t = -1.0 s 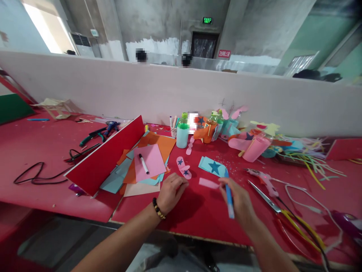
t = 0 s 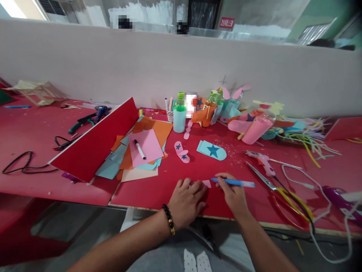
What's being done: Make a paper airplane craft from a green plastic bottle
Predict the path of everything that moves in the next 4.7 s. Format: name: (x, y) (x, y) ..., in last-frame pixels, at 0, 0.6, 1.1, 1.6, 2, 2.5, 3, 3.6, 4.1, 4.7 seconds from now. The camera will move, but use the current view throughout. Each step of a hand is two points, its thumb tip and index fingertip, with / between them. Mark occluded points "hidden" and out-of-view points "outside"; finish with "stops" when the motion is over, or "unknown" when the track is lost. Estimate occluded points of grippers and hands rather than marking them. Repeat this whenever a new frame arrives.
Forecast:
blue marker pen: (232, 182) (229, 187) (228, 187) (227, 186) (227, 186) (227, 186) (226, 185) (226, 187) (226, 186) (231, 187)
right hand: (220, 179)/(216, 178) (216, 182)/(217, 185) (215, 182)/(216, 186) (215, 183)/(216, 187) (214, 182)/(215, 186) (215, 182)/(216, 186) (215, 182)/(215, 186) (214, 183)/(215, 187) (214, 182)/(215, 186) (217, 181)/(217, 184)

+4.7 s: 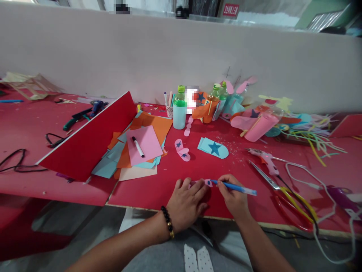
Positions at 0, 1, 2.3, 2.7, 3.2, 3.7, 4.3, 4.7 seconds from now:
blue marker pen: (234, 187) (227, 188) (227, 187) (227, 187) (227, 188) (227, 187) (227, 188) (243, 187)
right hand: (219, 181)/(218, 184) (213, 183)/(214, 186) (213, 182)/(213, 186) (213, 183)/(213, 185) (213, 184)/(214, 188) (213, 184)/(213, 187) (213, 184)/(214, 187) (229, 179)/(227, 175)

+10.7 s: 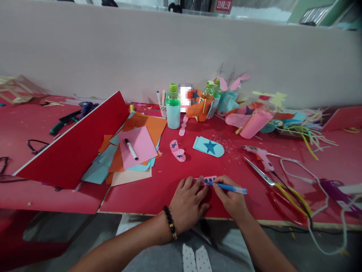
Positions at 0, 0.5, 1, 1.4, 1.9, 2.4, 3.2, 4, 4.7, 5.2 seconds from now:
blue marker pen: (227, 187) (238, 187) (224, 187) (223, 186) (222, 187) (221, 187) (223, 186) (222, 186) (222, 186) (230, 186)
right hand: (214, 183)/(214, 185) (224, 181)/(224, 180) (212, 183)/(211, 183) (211, 183)/(211, 184) (211, 184)/(210, 185) (211, 183)/(210, 184) (212, 183)/(211, 185) (211, 183)/(211, 184) (212, 183)/(212, 184) (219, 178)/(218, 172)

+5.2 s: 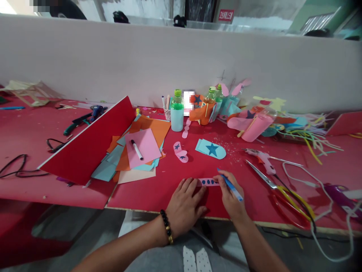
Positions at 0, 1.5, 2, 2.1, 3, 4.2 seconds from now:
blue marker pen: (231, 187) (216, 186) stops
right hand: (220, 178)/(219, 173) (207, 182)/(207, 185) stops

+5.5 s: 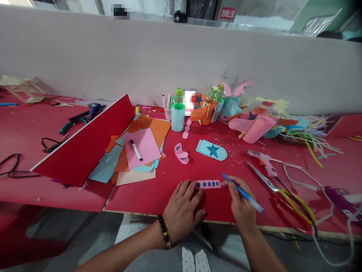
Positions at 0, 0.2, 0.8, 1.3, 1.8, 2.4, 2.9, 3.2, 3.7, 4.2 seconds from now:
blue marker pen: (242, 192) (244, 194) (240, 192) (243, 194) (233, 192) (231, 192) (248, 192) (244, 197) (244, 193) (241, 194)
left hand: (206, 212)/(204, 190) (206, 212)/(204, 191) (206, 212)/(204, 190) (207, 212)/(206, 191) (206, 212)/(206, 191) (206, 212)/(206, 191) (205, 211)/(205, 191) (205, 211)/(205, 192) (219, 207)/(220, 189) (222, 207)/(223, 190)
right hand: (232, 183)/(229, 179) (232, 186)/(229, 183) (226, 184)/(226, 186) (229, 185)/(228, 188) (221, 186)/(220, 187) (219, 187)/(218, 188) (235, 183)/(234, 183) (232, 189)/(232, 189) stops

